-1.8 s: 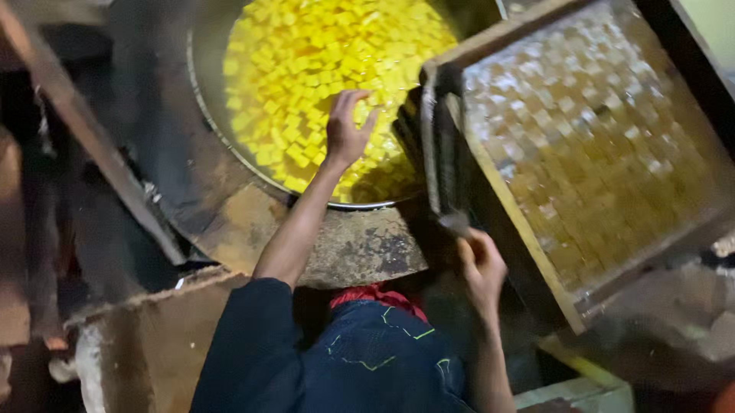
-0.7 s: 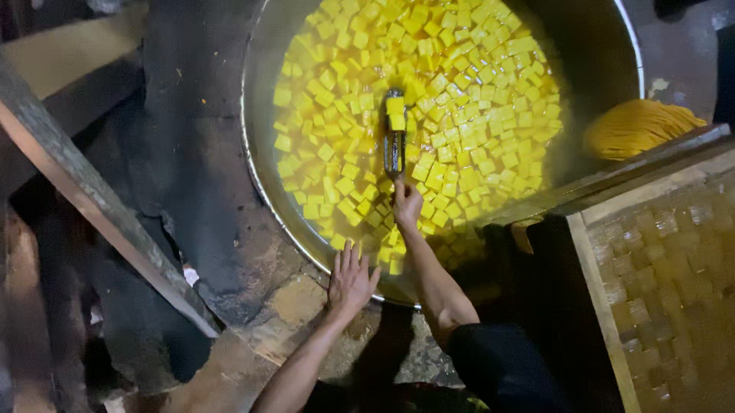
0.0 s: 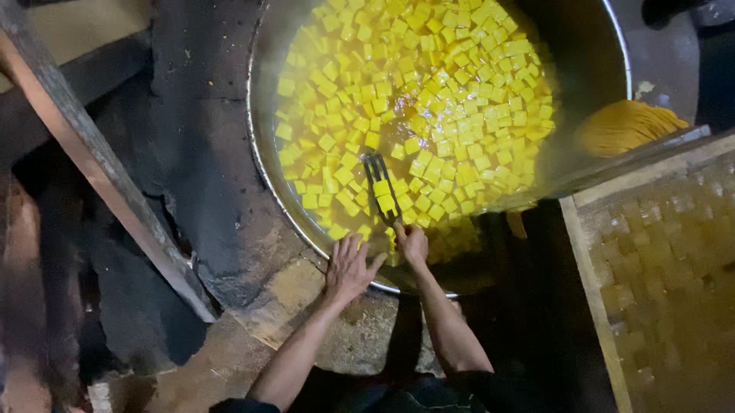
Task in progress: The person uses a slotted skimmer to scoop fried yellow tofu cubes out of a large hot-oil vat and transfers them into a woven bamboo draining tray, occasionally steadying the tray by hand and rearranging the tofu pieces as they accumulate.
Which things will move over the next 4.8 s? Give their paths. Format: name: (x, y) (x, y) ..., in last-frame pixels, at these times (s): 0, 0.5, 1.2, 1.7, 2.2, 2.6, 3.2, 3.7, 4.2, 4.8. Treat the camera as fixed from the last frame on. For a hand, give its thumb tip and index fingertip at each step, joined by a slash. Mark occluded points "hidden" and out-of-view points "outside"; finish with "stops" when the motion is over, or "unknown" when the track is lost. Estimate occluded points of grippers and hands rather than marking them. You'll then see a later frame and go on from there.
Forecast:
black slotted skimmer: (382, 193) (380, 163) (473, 154) (649, 305) (654, 312) (639, 303) (698, 305) (438, 195) (389, 196) (385, 122)
row of yellow tofu cubes: (384, 195) (373, 152) (478, 144) (689, 330) (623, 298) (623, 298) (572, 240) (598, 251) stops
left hand: (383, 255)/(365, 245) (383, 258)/(365, 246) (375, 252)/(360, 247) (518, 225)/(519, 209) (596, 217)/(624, 212) (588, 220)/(596, 215) (594, 292)/(607, 269) (362, 207)/(350, 192) (363, 258)/(347, 242) (364, 261)/(347, 245)
right hand: (392, 216)/(399, 227) (384, 173)/(395, 175) (510, 248)/(500, 239) (677, 388)/(665, 380) (645, 390)/(655, 390) (623, 374)/(636, 375) (660, 390)/(671, 388) (465, 249)/(459, 247) (387, 210)/(389, 227) (388, 152)/(390, 158)

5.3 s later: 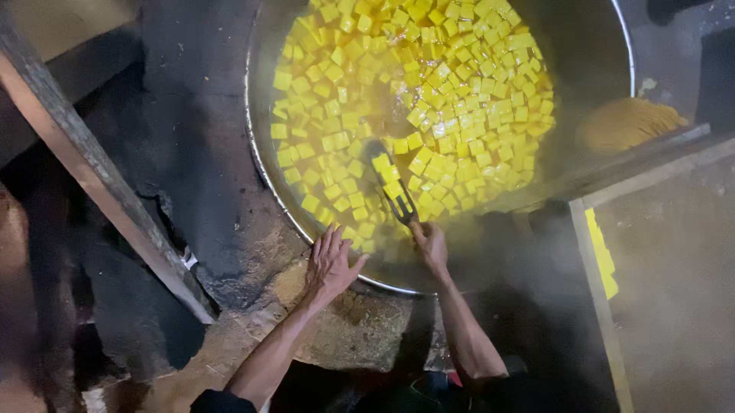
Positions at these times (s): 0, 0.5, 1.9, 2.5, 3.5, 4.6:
black slotted skimmer: (393, 189) (377, 131) (630, 365) (610, 352) (412, 203) (399, 142)
row of yellow tofu cubes: (602, 252) (602, 252) (581, 248) (578, 240) (596, 259) (596, 259)
row of yellow tofu cubes: (387, 176) (371, 105) (618, 345) stops
left hand: (365, 258)/(349, 242) (362, 256)/(346, 241) (600, 282)/(617, 275) (596, 282)/(631, 281) (372, 262)/(360, 246) (372, 271)/(358, 253)
right hand: (408, 216)/(410, 227) (382, 160)/(381, 167) outside outside (413, 213)/(425, 224) (406, 170)/(411, 175)

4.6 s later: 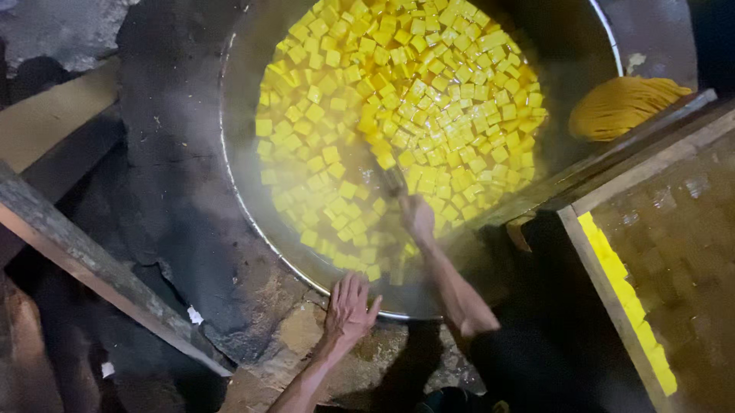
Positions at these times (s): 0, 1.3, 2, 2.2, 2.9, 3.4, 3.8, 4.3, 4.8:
black slotted skimmer: (385, 163) (638, 262) (647, 288) (679, 248) (408, 217) (390, 150) (389, 196) (361, 128) (389, 192)
row of yellow tofu cubes: (376, 138) (636, 237) (628, 257) stops
row of yellow tofu cubes: hidden hidden hidden hidden hidden (389, 127) (383, 192) (358, 110) (386, 183)
left hand: (379, 297)/(364, 281) (628, 187)/(655, 179) (607, 209)/(646, 199) (527, 200)/(558, 185) (375, 300)/(363, 281) (381, 307)/(366, 290) stops
right hand: (396, 190)/(403, 193) (667, 341)/(672, 336) (667, 365)/(675, 364) (671, 348)/(684, 340) (414, 236)/(423, 239) (391, 187)/(394, 189) (400, 218)/(408, 229) (380, 179)/(383, 181) (393, 218)/(400, 225)

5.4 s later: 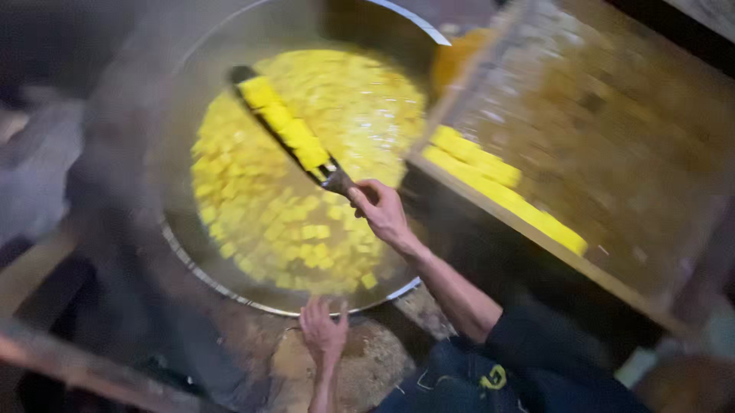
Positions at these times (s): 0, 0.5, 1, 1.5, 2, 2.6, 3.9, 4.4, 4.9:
black slotted skimmer: (294, 135) (568, 191) (565, 201) (565, 157) (356, 220) (293, 163) (253, 171) (619, 249) (711, 284)
row of yellow tofu cubes: (284, 122) (563, 181) (553, 199) stops
row of yellow tofu cubes: hidden hidden hidden hidden hidden (280, 144) (234, 159) (611, 242) (632, 277)
left hand: (345, 304)/(324, 297) (341, 267)/(333, 261) (470, 179)/(472, 164) (425, 199)/(417, 178) (358, 288)/(338, 282) (374, 296)/(354, 290) (362, 312)/(345, 306) (359, 284)/(350, 281) (530, 251)/(528, 238)
right hand: (352, 191)/(351, 189) (639, 246)/(642, 238) (615, 258)/(630, 252) (617, 256)/(626, 241) (369, 235)/(386, 232) (309, 188)/(317, 192) (328, 209)/(327, 210) (711, 326)/(711, 311) outside

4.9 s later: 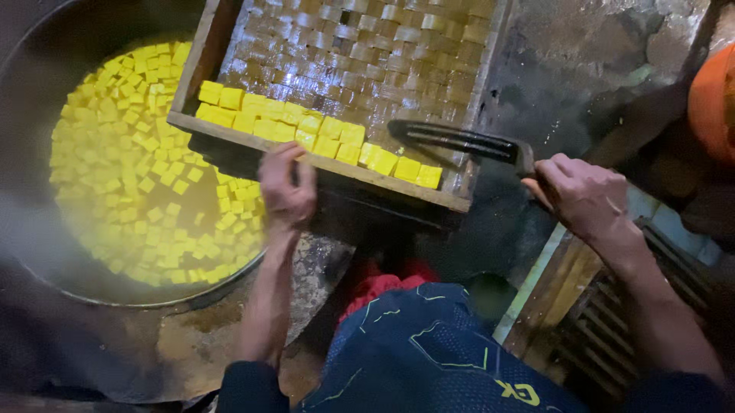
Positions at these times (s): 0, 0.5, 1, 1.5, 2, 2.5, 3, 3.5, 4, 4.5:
black slotted skimmer: (465, 142) (456, 124) (209, 200) (171, 182) (153, 189) (194, 187) (128, 161) (40, 110) (417, 97) (456, 115)
row of yellow tofu cubes: hidden hidden hidden (164, 173) (144, 186) (194, 183) (127, 152) (29, 92) (395, 80) (397, 129)
left hand: (307, 163)/(303, 152) (326, 159)/(324, 140) (223, 249)/(206, 245) (243, 251)/(234, 254) (245, 252)/(237, 255) (249, 255)/(239, 259) (242, 255)/(231, 258) (233, 255)/(220, 261) (250, 102)/(241, 84) (340, 73)/(340, 59)
right hand: (526, 183)/(545, 173) (507, 177)/(522, 164) (230, 201)/(250, 198) (182, 191)/(196, 185) (161, 191)/(179, 189) (210, 193)/(224, 195) (160, 171)/(172, 170) (156, 133)/(176, 138) (496, 120)/(507, 114) (517, 151)/(540, 143)

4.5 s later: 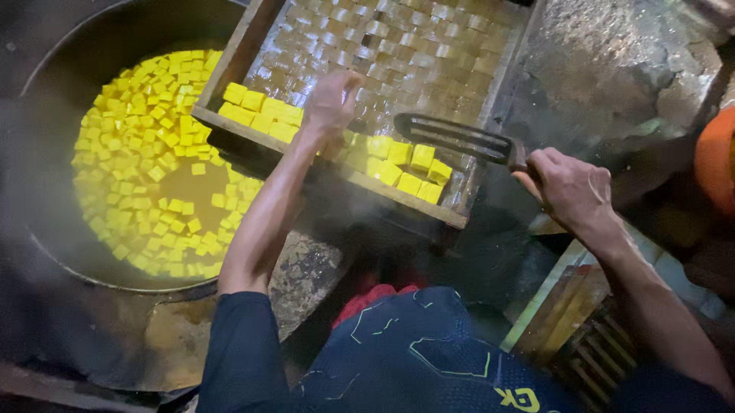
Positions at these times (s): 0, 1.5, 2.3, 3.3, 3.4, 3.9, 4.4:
black slotted skimmer: (462, 138) (213, 199) (229, 197) (251, 42) (303, 61) (347, 82) (302, 54)
row of yellow tofu cubes: hidden hidden (232, 192) (243, 25) (294, 51) (290, 78) (290, 78)
left hand: (359, 90)/(360, 77) (207, 260)/(194, 259) (214, 264)/(202, 263) (203, 119)/(189, 106) (215, 95)/(203, 79) (265, 66)/(269, 35) (215, 106)/(207, 72)
right hand: (516, 176)/(538, 171) (217, 201)/(238, 199) (247, 209)/(270, 217) (321, 83)/(330, 83) (363, 96)/(374, 95) (389, 122)/(405, 116) (348, 115)/(361, 104)

